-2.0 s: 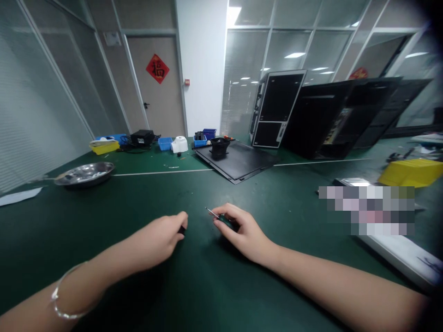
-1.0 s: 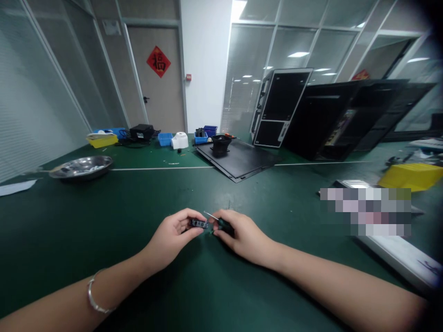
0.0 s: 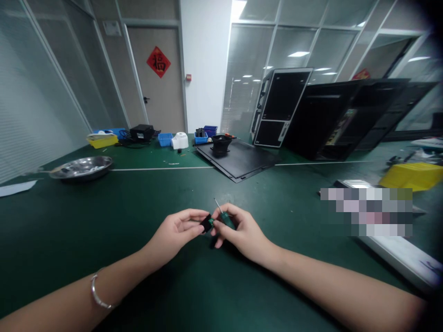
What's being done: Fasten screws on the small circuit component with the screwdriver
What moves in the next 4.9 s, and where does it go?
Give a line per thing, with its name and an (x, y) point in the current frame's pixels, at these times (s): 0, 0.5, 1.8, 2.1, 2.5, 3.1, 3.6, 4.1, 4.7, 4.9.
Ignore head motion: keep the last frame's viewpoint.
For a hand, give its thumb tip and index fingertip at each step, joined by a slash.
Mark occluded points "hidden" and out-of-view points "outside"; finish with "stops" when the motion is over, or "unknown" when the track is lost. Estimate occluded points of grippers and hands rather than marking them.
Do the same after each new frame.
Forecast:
green-handled screwdriver: (226, 217) (222, 220) (220, 225) (221, 226) (219, 224) (222, 222) (220, 222) stops
tiny green circuit board: (211, 221) (208, 225) (205, 231) (206, 232) (206, 230) (206, 230) (206, 229) (207, 231) (208, 234) (209, 234)
left hand: (205, 226)/(209, 214) (206, 232)/(204, 222) (206, 236)/(204, 226) (205, 236)/(205, 226) (206, 234)/(206, 226) (208, 235)/(207, 226) (206, 230)/(205, 225) stops
right hand: (211, 223)/(214, 219) (209, 226)/(211, 223) (208, 232)/(208, 231) (207, 232)/(207, 231) (208, 231)/(208, 228) (209, 229)/(212, 226) (210, 231)/(209, 222) (214, 236)/(210, 220) stops

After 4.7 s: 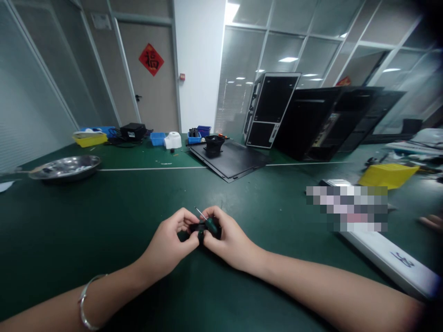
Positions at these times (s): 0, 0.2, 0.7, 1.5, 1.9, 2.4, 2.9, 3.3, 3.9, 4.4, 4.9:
green-handled screwdriver: (210, 224) (210, 224) (212, 223) (210, 258) (211, 252) (213, 246) (213, 237) (210, 230) (214, 232) stops
small black plastic component housing: (197, 228) (197, 228) (196, 226) (191, 260) (196, 252) (197, 247) (192, 240) (189, 229) (184, 225) stops
tiny green circuit board: (201, 235) (201, 235) hidden hidden hidden hidden (195, 242) (191, 229) (185, 224) stops
left hand: (200, 232)/(199, 226) (200, 231)/(199, 226) (200, 230)/(202, 222) (196, 259)/(199, 247) (198, 262)/(201, 250) (201, 252)/(203, 239) (199, 249)/(203, 239) (196, 233)/(197, 228) (191, 227)/(192, 221) (193, 232)/(194, 226) (192, 232)/(193, 225)
right hand: (205, 235)/(202, 222) (206, 234)/(201, 223) (205, 231)/(200, 221) (194, 257)/(196, 249) (197, 262)/(199, 256) (201, 254)/(202, 247) (197, 243)/(202, 239) (207, 231)/(201, 232) (206, 237)/(197, 228) stops

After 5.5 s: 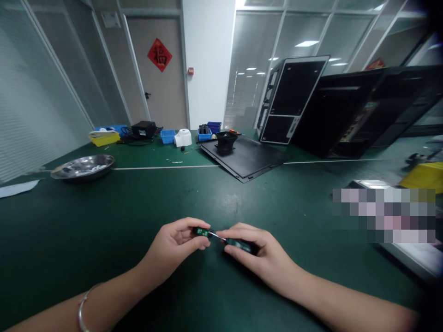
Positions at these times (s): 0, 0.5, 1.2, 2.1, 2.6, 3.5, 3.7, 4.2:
small black plastic component housing: (201, 232) (204, 235) (204, 236) (196, 223) (198, 218) (202, 222) (204, 226) (201, 231)
left hand: (210, 240)/(209, 228) (205, 229)/(211, 229) (205, 230)/(211, 231) (195, 215)/(198, 214) (200, 220)/(207, 216) (201, 225)/(206, 214) (202, 227)/(207, 225) (207, 236)/(210, 226)

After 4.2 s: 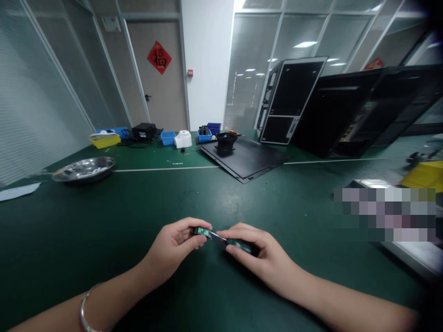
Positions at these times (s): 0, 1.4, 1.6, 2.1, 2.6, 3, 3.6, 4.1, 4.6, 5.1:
small black plastic component housing: (202, 232) (196, 228) (196, 227) (195, 223) (196, 224) (199, 225) (205, 232) (206, 236) stops
tiny green circuit board: (204, 231) (198, 228) (199, 228) (193, 227) (196, 228) (197, 225) (203, 234) (204, 237) stops
left hand: (208, 238)/(212, 228) (203, 230)/(207, 223) (203, 231)/(202, 214) (203, 226)/(202, 212) (202, 226)/(203, 215) (200, 223)/(206, 213) (203, 230)/(211, 227) (204, 234)/(212, 232) (206, 235)/(213, 232) (208, 237)/(216, 234)

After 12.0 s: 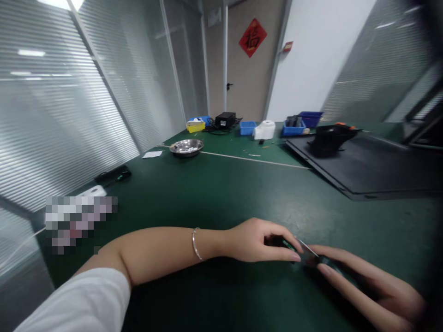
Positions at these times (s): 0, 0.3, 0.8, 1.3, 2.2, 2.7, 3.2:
green-handled screwdriver: (323, 261) (332, 256) (342, 263) (341, 266) stops
small black plastic component housing: (285, 244) (290, 239) (288, 233) (288, 234) (293, 239) (292, 240) (287, 226)
left hand: (300, 263)/(308, 256) (300, 247)/(306, 239) (299, 243)/(299, 235) (300, 245)/(302, 239) (301, 250)/(304, 240) (302, 252)/(304, 244) (295, 238)/(299, 225)
right hand: (315, 269)/(305, 250) (327, 258)/(311, 237) (327, 261)/(305, 241) (327, 263)/(304, 244) stops

